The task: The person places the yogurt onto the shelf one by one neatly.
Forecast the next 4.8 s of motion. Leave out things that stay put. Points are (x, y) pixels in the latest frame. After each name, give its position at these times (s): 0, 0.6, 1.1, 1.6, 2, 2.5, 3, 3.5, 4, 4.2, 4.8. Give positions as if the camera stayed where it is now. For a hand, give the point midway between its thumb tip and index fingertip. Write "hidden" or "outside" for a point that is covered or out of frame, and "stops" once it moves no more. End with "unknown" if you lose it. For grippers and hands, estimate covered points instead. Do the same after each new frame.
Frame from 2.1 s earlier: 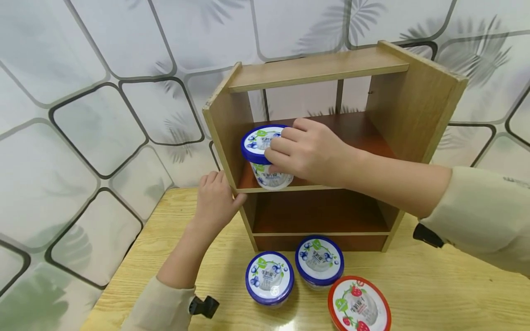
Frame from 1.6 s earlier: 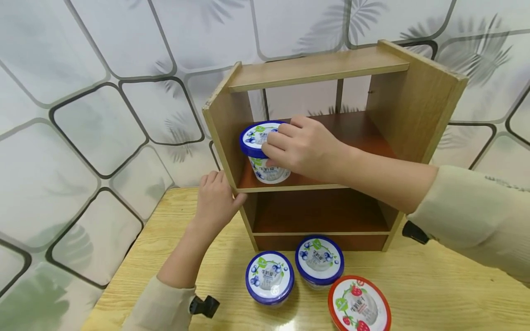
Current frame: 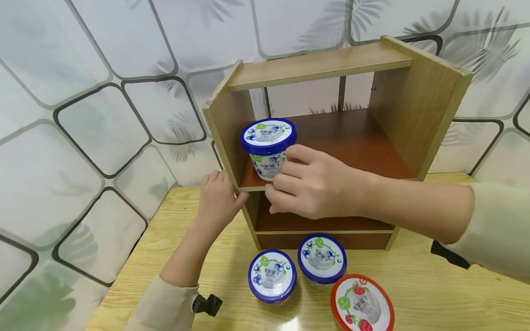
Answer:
right hand: (268, 198) (282, 235) (298, 260) (333, 291) (345, 311) (363, 313) (376, 323) (381, 329) outside outside outside

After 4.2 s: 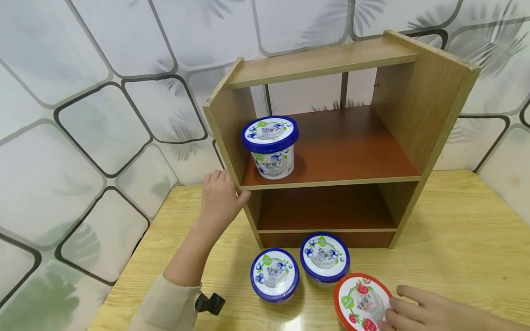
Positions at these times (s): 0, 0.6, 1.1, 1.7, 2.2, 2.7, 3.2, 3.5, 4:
red-lidded strawberry yogurt tub: (364, 304) (364, 304) (364, 304) (364, 303) (366, 306) (371, 303) (377, 298) (381, 291) (377, 276)
right hand: outside outside outside outside outside (391, 330) (396, 322) (401, 319) (395, 309)

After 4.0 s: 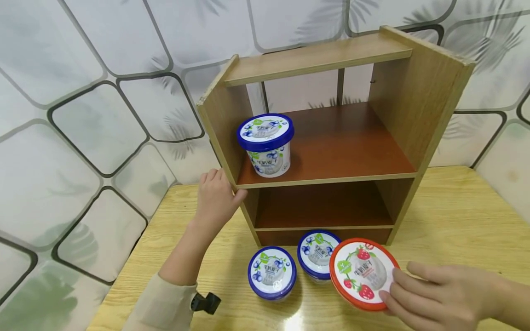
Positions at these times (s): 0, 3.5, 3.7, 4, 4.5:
red-lidded strawberry yogurt tub: (364, 275) hidden (380, 156) (375, 155) (368, 153)

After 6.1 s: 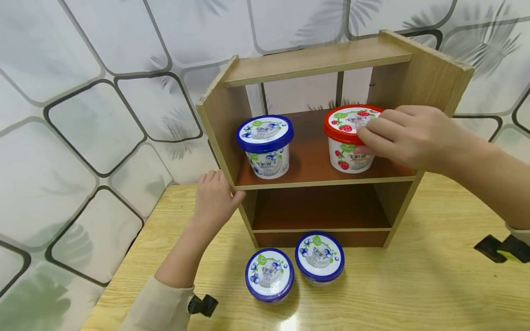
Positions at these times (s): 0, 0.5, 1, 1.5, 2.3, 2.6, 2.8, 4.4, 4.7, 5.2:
right hand: (360, 142) (357, 136) (360, 141) (351, 162) (342, 196) (340, 206) (336, 213) (321, 246) (319, 253) (313, 261)

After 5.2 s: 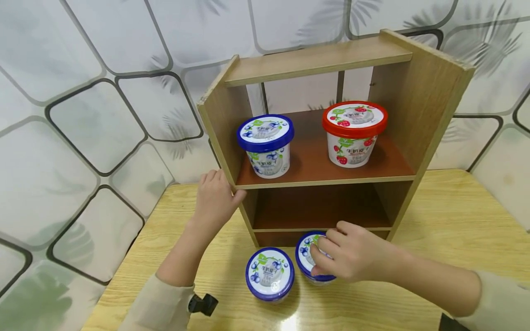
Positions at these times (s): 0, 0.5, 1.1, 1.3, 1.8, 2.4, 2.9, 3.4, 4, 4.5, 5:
right hand: (313, 260) (305, 266) (300, 270) (301, 270) (303, 266) (304, 265) (309, 271) (318, 278) (317, 279) (320, 282) (321, 283)

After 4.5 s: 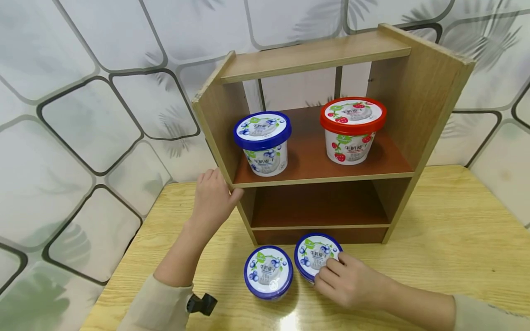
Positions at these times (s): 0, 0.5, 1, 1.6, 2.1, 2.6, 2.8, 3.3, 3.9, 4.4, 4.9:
blue-lidded blueberry yogurt tub: (319, 258) (320, 261) (320, 258) (322, 241) (316, 234) (304, 229) (301, 228) (294, 221) (290, 215) (284, 213) (281, 208)
right hand: (318, 281) (319, 282) (321, 279) (325, 265) (319, 257) (307, 250) (303, 247) (295, 238) (289, 232) (281, 226) (277, 220)

